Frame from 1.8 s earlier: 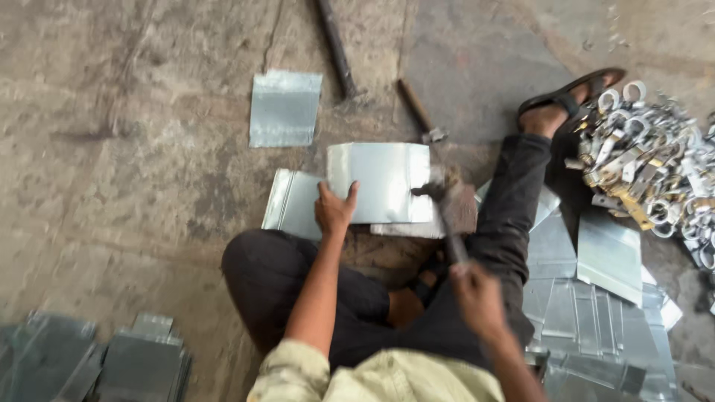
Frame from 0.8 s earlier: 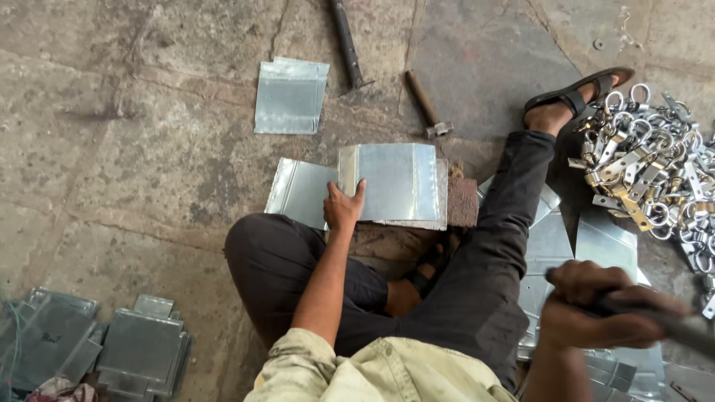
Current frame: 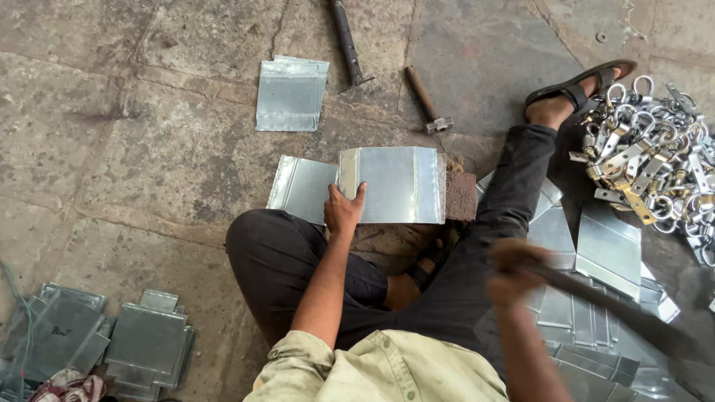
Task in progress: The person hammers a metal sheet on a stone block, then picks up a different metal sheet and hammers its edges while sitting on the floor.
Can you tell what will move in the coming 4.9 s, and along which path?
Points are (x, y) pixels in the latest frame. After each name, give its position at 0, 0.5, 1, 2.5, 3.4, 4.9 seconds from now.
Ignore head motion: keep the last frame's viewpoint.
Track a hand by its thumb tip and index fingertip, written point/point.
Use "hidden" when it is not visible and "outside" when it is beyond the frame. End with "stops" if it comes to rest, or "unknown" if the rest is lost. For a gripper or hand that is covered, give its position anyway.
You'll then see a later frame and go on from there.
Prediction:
ball-peen hammer: (603, 301) (634, 234) (538, 163) (530, 151) (502, 194) (491, 173)
left hand: (366, 185)/(336, 187) (367, 191)/(336, 193) stops
right hand: (529, 285)/(513, 251) (577, 254)/(545, 234) (528, 227)/(509, 239) (495, 197)/(482, 209) (475, 226)/(471, 227) (492, 223)/(479, 240)

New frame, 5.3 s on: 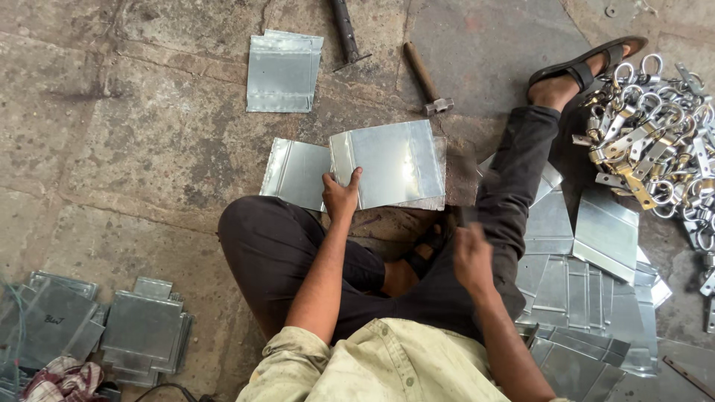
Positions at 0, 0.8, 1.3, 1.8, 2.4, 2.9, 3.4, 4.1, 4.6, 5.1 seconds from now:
ball-peen hammer: (469, 201) (455, 203) (453, 215) (461, 207) (463, 207) (459, 206) (457, 209) (481, 201) (463, 202) (455, 192)
galvanized metal sheet: (387, 164) (382, 162) (370, 152) (400, 170) (381, 167) (387, 174) (374, 157) (384, 172) (400, 178) (393, 178)
left hand: (360, 171)/(334, 177) (357, 163)/(332, 169) (347, 166)/(322, 175) (397, 223)/(382, 228) (352, 166)/(342, 171) (362, 184)/(330, 196) (377, 156)/(349, 126) (424, 185)/(397, 163) (378, 177)/(343, 152) (370, 183)/(339, 181)
right hand: (467, 228)/(462, 241) (461, 236)/(463, 248) (459, 247)/(462, 260) (469, 238)/(462, 257) (468, 240)/(465, 254) (463, 238)/(463, 252) (462, 242)/(466, 246) (478, 237)/(472, 248) (459, 236)/(455, 243) (459, 225)/(454, 237)

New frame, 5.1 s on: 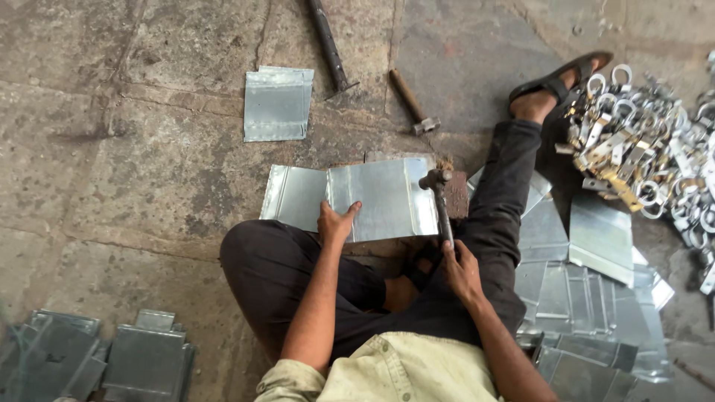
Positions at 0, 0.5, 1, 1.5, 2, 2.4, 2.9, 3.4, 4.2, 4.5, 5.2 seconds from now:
ball-peen hammer: (441, 209) (539, 227) (594, 169) (534, 143) (451, 173) (516, 207) (625, 236) (550, 153) (622, 262) (440, 202) (483, 194)
galvanized metal sheet: (383, 199) (380, 200) (378, 197) (377, 192) (377, 189) (375, 189) (374, 187) (376, 184) (373, 184) stops
left hand: (360, 205)/(331, 205) (361, 205)/(329, 206) (358, 202)/(329, 207) (354, 195)/(325, 200) (353, 191)/(326, 198) (353, 193)/(327, 201) (356, 197)/(325, 199) (357, 192)/(327, 196) (354, 191)/(326, 196) stops
right hand: (447, 241)/(444, 253) (498, 235)/(483, 219) (528, 208)/(504, 208) (511, 208)/(495, 217) (457, 209)/(454, 221) (475, 229)/(468, 225) (560, 256)/(531, 234) (517, 225)/(505, 225) (549, 265)/(527, 242) (455, 244)/(453, 251) (490, 243)/(481, 256)

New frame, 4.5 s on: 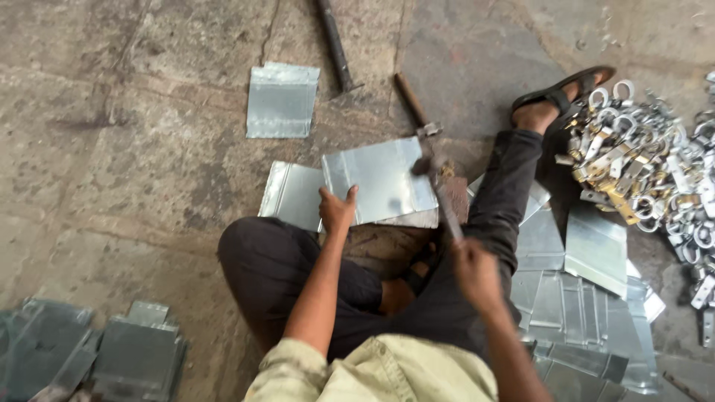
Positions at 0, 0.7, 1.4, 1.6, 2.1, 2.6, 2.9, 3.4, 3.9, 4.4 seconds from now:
ball-peen hammer: (445, 201) (489, 194) (525, 187) (626, 275) (554, 182) (443, 167) (425, 177) (448, 210) (445, 214) (442, 202)
galvanized metal sheet: (379, 181) (376, 178) (375, 176) (376, 176) (380, 187) (382, 192) (378, 191) (355, 169) (290, 102) (290, 102)
galvanized metal sheet with ridges: (292, 193) (292, 193) (292, 193) (292, 193) (292, 193) (292, 193) (292, 193) (292, 193) (292, 193) (324, 169)
left hand: (357, 187)/(328, 190) (354, 185)/(326, 190) (353, 185)/(324, 187) (353, 185)/(324, 189) (357, 195)/(328, 198) (358, 198)/(326, 198) (357, 196)/(326, 197) (313, 186)/(309, 189) (279, 169)/(274, 182) (298, 191)/(292, 200)
right hand: (459, 243)/(457, 250) (494, 242)/(484, 255) (509, 247)/(498, 251) (545, 280)/(526, 269) (522, 242)/(505, 249) (453, 209)/(451, 219) (438, 205)/(439, 213) (451, 243)/(447, 261) (447, 246)/(449, 265) (444, 236)/(447, 254)

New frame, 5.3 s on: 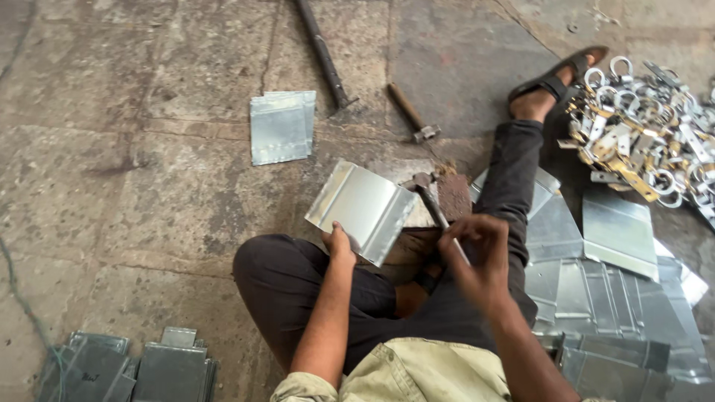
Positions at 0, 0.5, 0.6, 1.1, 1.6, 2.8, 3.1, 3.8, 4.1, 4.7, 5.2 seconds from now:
ball-peen hammer: (436, 212) (436, 212) (436, 212) (436, 212) (424, 204) (424, 216) (432, 204) (438, 202) (657, 310) (559, 232) (430, 197)
galvanized metal sheet with ridges: (361, 211) (354, 201) (348, 200) (335, 167) (354, 192) (357, 195) (354, 182) (347, 175) stops
left hand: (335, 221)/(331, 222) (332, 210)/(323, 207) (327, 213)/(319, 207) (331, 197)/(339, 184) (364, 228)/(384, 208) (339, 200)/(311, 194) (342, 192)/(322, 192) (346, 187)/(318, 187) stops

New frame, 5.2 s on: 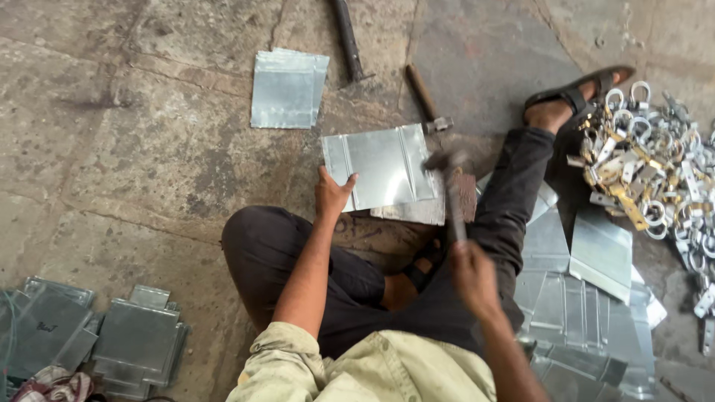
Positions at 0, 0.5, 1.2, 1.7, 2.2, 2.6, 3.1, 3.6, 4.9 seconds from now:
ball-peen hammer: (454, 201) (448, 224) (430, 211) (639, 304) (591, 238) (433, 205) (593, 275) (653, 261) (622, 243)
galvanized metal sheet with ridges: (379, 168) (379, 168) (375, 170) (377, 174) (379, 178) (376, 182) (378, 179) (381, 183) (385, 194)
left hand: (356, 177)/(324, 169) (357, 178)/(327, 173) (355, 178)/(322, 173) (355, 180)/(323, 176) (357, 184)/(326, 178) (355, 187)/(323, 182) (357, 186)/(327, 181) (359, 189)/(324, 181) (360, 195)/(333, 191)
right hand: (465, 249)/(462, 255) (466, 247)/(459, 246) (451, 240)/(447, 245) (564, 286)/(536, 257) (580, 255)/(552, 245) (455, 237)/(450, 244) (541, 268)/(515, 248) (598, 271)/(567, 240) (600, 263)/(575, 240)

